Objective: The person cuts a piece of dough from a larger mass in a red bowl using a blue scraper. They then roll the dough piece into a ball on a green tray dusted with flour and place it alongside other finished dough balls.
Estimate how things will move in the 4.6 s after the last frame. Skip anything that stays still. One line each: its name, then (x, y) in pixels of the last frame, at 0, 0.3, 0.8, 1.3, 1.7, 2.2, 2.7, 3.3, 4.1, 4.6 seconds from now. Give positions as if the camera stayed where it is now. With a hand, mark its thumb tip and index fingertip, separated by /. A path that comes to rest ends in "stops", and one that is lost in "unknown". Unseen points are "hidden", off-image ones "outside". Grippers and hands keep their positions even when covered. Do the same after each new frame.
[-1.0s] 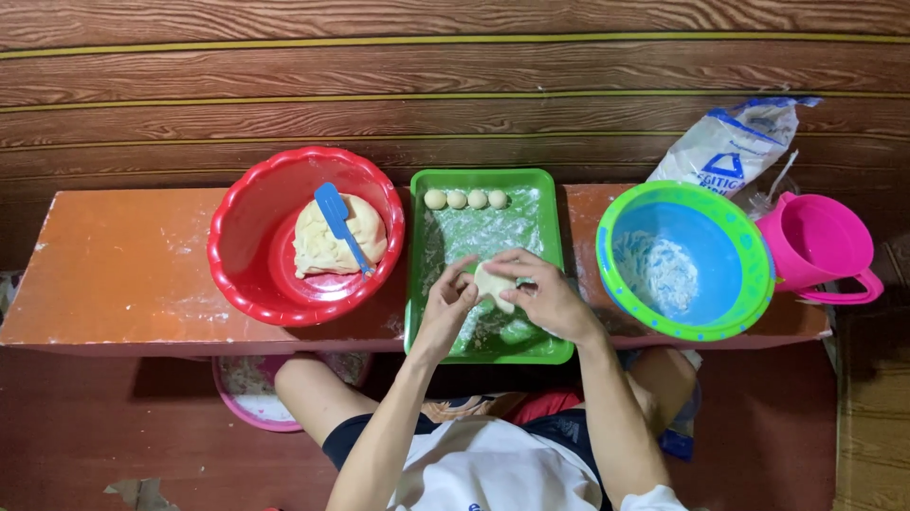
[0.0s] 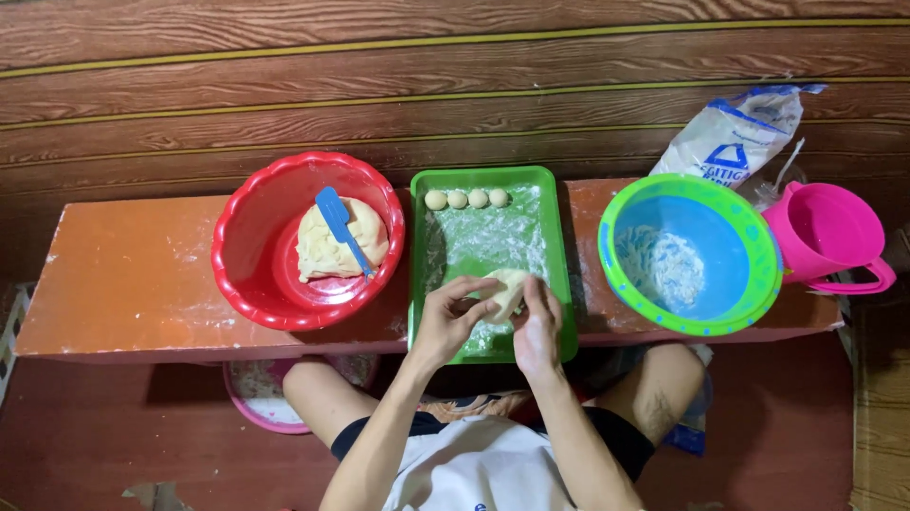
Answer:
small piece of dough: (505, 292) (507, 278) (490, 293) (446, 283) (451, 293) (459, 295) (463, 295) (466, 300) (473, 305) (478, 311)
left hand: (496, 302)/(498, 279) (492, 299)/(484, 281) (418, 270)/(473, 255) (373, 273)/(441, 237) (384, 272)/(454, 239) (383, 271)/(468, 236) (380, 270)/(466, 234) (394, 271)/(477, 238) (402, 278)/(486, 242) (404, 287)/(502, 256)
right hand: (531, 279)/(520, 280) (532, 247)/(522, 250) (476, 250)/(477, 259) (456, 313)/(452, 295) (461, 311)/(465, 305) (449, 314)/(510, 235) (470, 307)/(546, 238) (498, 298)/(505, 265) (470, 326)/(519, 260) (469, 310)/(532, 243)

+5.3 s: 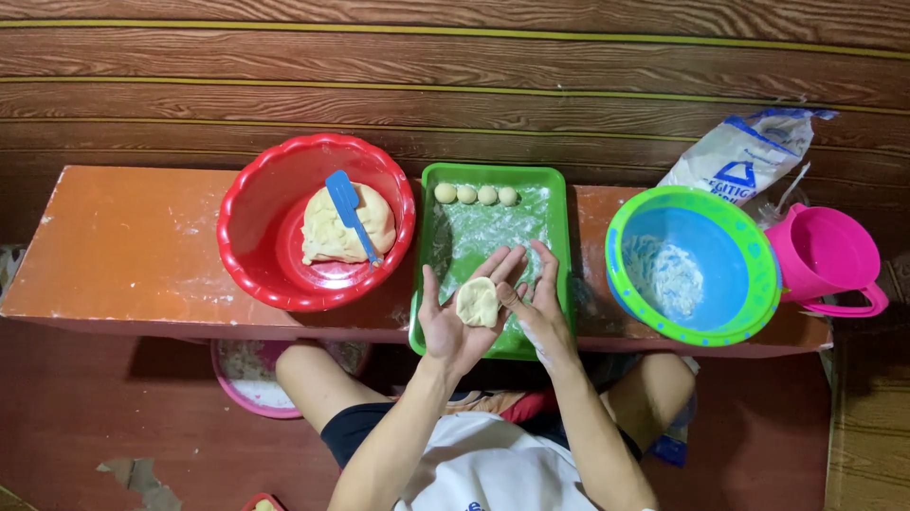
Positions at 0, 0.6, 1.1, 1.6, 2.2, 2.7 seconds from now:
left hand: (415, 266)/(507, 249) (428, 271)/(529, 267) (426, 270)/(517, 257) (419, 263)/(511, 250) (413, 264)/(498, 244) (416, 261)/(487, 238)
right hand: (486, 280)/(534, 233) (488, 285)/(536, 239) (468, 295)/(519, 252) (484, 282)/(519, 251) (459, 306)/(518, 255) (459, 320)/(515, 257)

